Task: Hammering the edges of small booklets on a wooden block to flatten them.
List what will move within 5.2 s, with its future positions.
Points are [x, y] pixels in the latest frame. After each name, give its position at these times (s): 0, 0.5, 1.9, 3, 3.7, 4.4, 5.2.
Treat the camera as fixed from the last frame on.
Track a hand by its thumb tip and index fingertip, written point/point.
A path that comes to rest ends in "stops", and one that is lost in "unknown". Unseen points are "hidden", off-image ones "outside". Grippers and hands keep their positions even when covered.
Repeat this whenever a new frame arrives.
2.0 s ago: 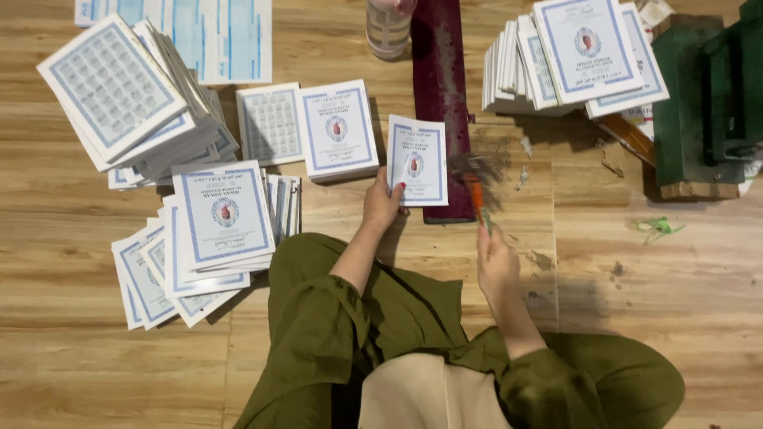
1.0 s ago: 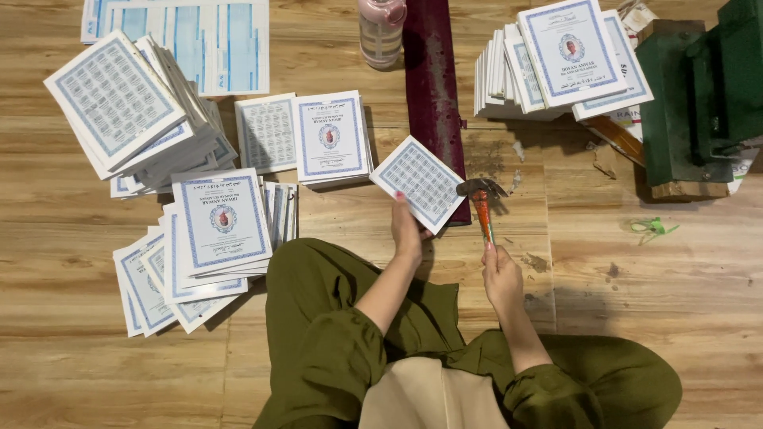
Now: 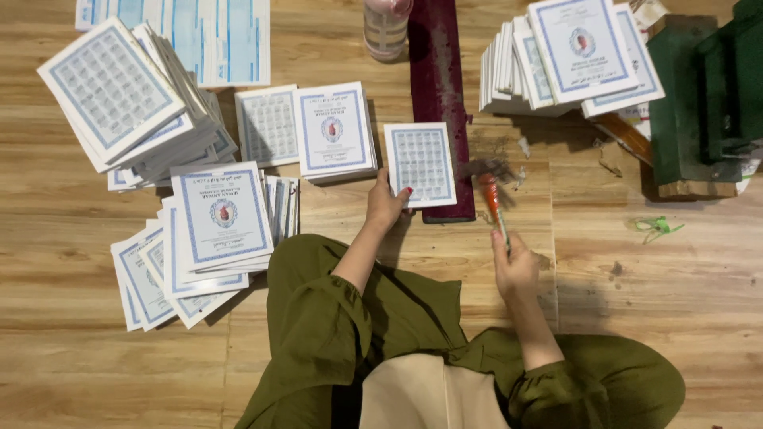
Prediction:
orange-handled claw hammer: [491, 195] [501, 178] [475, 178] [471, 165] [476, 167] [479, 203] [473, 205]
small blue-bordered white booklet: [420, 164] [421, 170] [423, 178] [427, 181] [425, 180] [416, 160] [417, 158]
left hand: [417, 190]/[399, 171] [418, 197]/[397, 169] [411, 203]/[396, 175] [417, 205]/[399, 178] [416, 206]/[398, 179] [406, 186]/[391, 166] [407, 187]/[393, 166]
right hand: [493, 234]/[495, 249] [499, 224]/[495, 240] [482, 219]/[477, 237] [476, 205]/[481, 220] [480, 203]/[481, 218] [481, 239]/[483, 253] [476, 241]/[481, 258]

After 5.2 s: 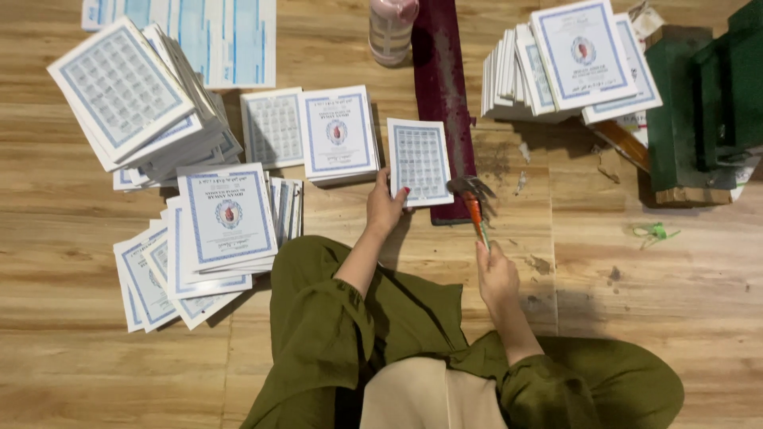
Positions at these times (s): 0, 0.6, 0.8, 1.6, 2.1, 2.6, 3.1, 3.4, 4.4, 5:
orange-handled claw hammer: [475, 209] [494, 209] [479, 210] [480, 209] [510, 180] [501, 168] [472, 160] [477, 160] [491, 201] [509, 191]
small blue-bordered white booklet: [420, 162] [438, 183] [436, 182] [434, 165] [430, 168] [431, 174] [429, 177] [430, 178] [426, 178] [436, 164]
left hand: [409, 190]/[395, 169] [410, 185]/[417, 197] [443, 204]/[416, 186] [412, 189]/[402, 179] [411, 192]/[403, 178] [413, 199]/[406, 184] [410, 200]/[403, 187] [411, 202]/[403, 189] [428, 198]/[413, 195] [420, 187]/[413, 171]
right hand: [477, 244]/[482, 261] [496, 248]/[489, 265] [486, 246]/[482, 265] [488, 246]/[491, 262] [510, 217]/[508, 235] [497, 205]/[490, 218] [479, 199]/[482, 217] [481, 199]/[484, 216] [494, 237]/[490, 256] [511, 233]/[502, 248]

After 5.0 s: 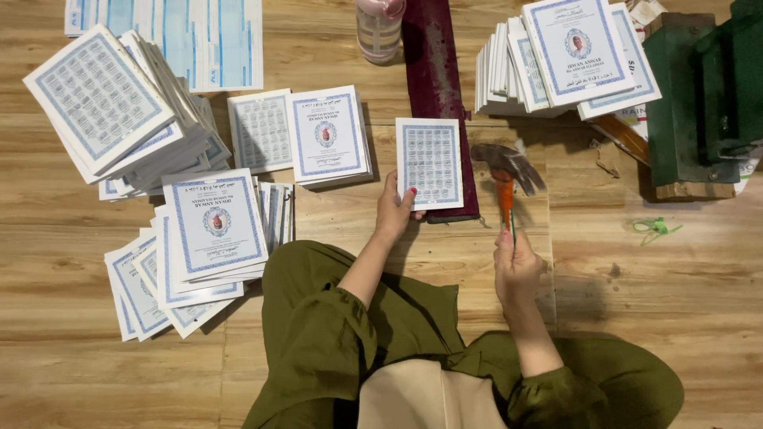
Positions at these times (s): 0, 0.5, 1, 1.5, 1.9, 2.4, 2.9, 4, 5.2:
orange-handled claw hammer: [504, 192] [490, 212] [472, 180] [487, 161] [478, 156] [494, 199] [471, 209] [506, 203] [471, 213]
small blue-bordered white booklet: [429, 164] [426, 167] [426, 171] [426, 173] [426, 173] [287, 163] [191, 221] stops
small blue-bordered white booklet: [261, 130] [261, 130] [261, 130] [261, 130] [261, 130] [261, 130] [261, 130] [447, 116] [453, 172]
small blue-bordered white booklet: hidden hidden hidden hidden hidden hidden hidden [252, 133] [263, 20]
left hand: [414, 189]/[406, 172] [413, 193]/[404, 176] [418, 194]/[408, 177] [414, 196]/[405, 181] [413, 197]/[405, 180] [274, 205]/[237, 185] [304, 161]/[245, 131] [421, 147]/[429, 134] [250, 22]/[245, 21]
right hand: [506, 235]/[497, 251] [492, 246]/[491, 261] [480, 223]/[478, 240] [487, 200]/[485, 215] [478, 191]/[477, 204] [497, 238]/[495, 250] [478, 246]/[477, 258] [504, 243]/[496, 257] [479, 248]/[479, 267]

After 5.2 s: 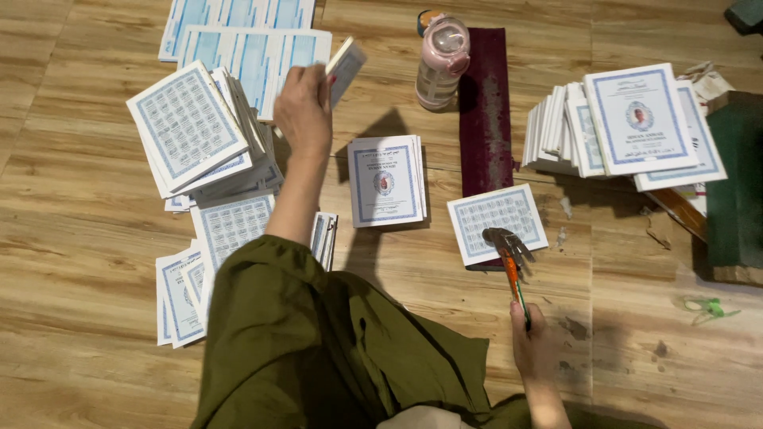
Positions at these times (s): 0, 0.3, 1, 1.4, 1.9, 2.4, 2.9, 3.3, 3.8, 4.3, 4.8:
orange-handled claw hammer: [511, 268] [530, 265] [556, 262] [576, 266] [541, 255] [529, 263] [549, 258] [530, 259] [520, 242] [536, 208] [511, 227]
small blue-bordered white booklet: [497, 224] [497, 224] [497, 222] [505, 208] [471, 244] [468, 260] [473, 233] [452, 219] [462, 231] stops
small blue-bordered white booklet: [340, 72] [388, 145] [371, 168] stops
left hand: [328, 73]/[324, 71] [407, 106]/[416, 108] [476, 246]/[458, 236] [480, 155]/[461, 138] [453, 224]/[445, 222] [449, 241]/[442, 238] [467, 234]/[453, 224] [431, 211]/[421, 200] [462, 246]/[442, 239] [444, 245]/[437, 238] [444, 246]/[437, 238]
right hand: [517, 306]/[515, 326] [528, 308]/[517, 320] [550, 301]/[534, 311] [563, 308]/[544, 316] [534, 290]/[532, 305] [531, 301]/[530, 317] [554, 298]/[539, 316] [536, 300]/[525, 318] [517, 287]/[514, 288] [526, 251]/[520, 256] [509, 270]/[511, 281]

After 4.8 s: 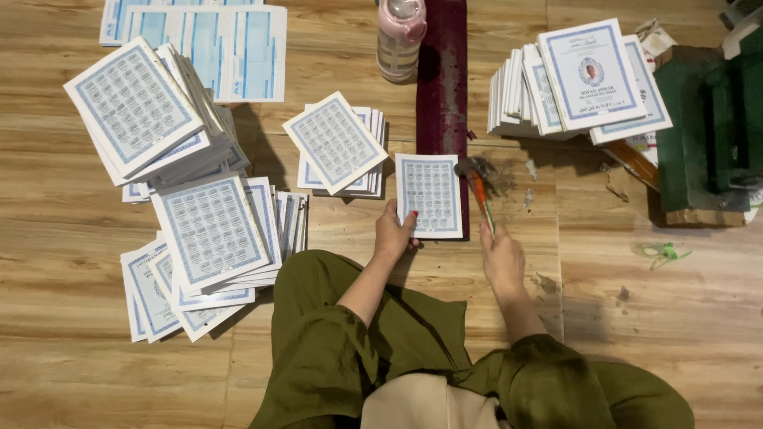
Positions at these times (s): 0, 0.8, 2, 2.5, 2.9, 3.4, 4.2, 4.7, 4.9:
orange-handled claw hammer: [478, 188] [479, 207] [495, 224] [483, 228] [487, 222] [476, 196] [472, 185] [495, 167] [483, 173]
left hand: [416, 213]/[409, 207] [413, 206]/[408, 201] [407, 201]/[400, 191] [413, 206]/[407, 197] [413, 209]/[407, 201] stops
right hand: [479, 229]/[482, 240] [488, 249]/[485, 262] [495, 261]/[498, 272] [486, 262]/[485, 273] [484, 259]/[484, 268] [481, 238]/[484, 251] [482, 225]/[485, 240] [492, 214]/[485, 229] [485, 210]/[488, 230]

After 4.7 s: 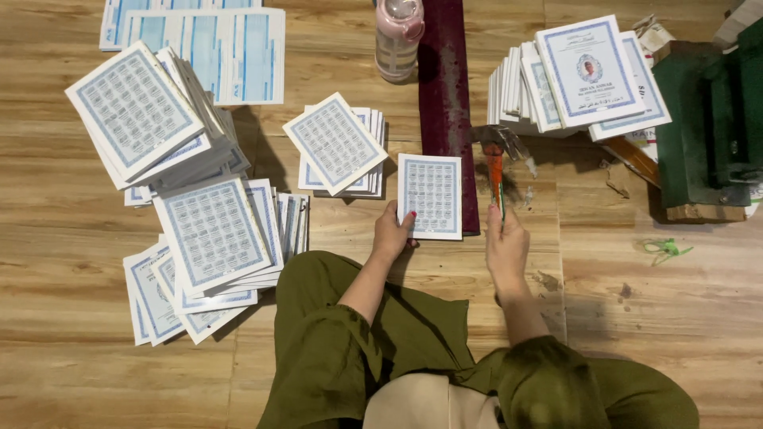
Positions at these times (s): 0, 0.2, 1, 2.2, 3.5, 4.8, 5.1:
orange-handled claw hammer: [495, 167] [483, 173] [507, 226] [495, 225] [483, 205] [517, 170] [479, 183]
small blue-bordered white booklet: [429, 197] [429, 198] [430, 188] [442, 182] [434, 192] stops
left hand: [415, 213]/[410, 206] [415, 215]/[408, 208] [418, 205]/[409, 193] [436, 200]/[421, 192] [419, 215]/[411, 197] [418, 217]/[411, 198] [425, 220]/[412, 196]
right hand: [492, 214]/[486, 229] [486, 210]/[489, 229] [513, 265]/[514, 280] [495, 264]/[494, 279] [489, 246]/[495, 260] [519, 213]/[515, 229] [493, 217]/[497, 235]

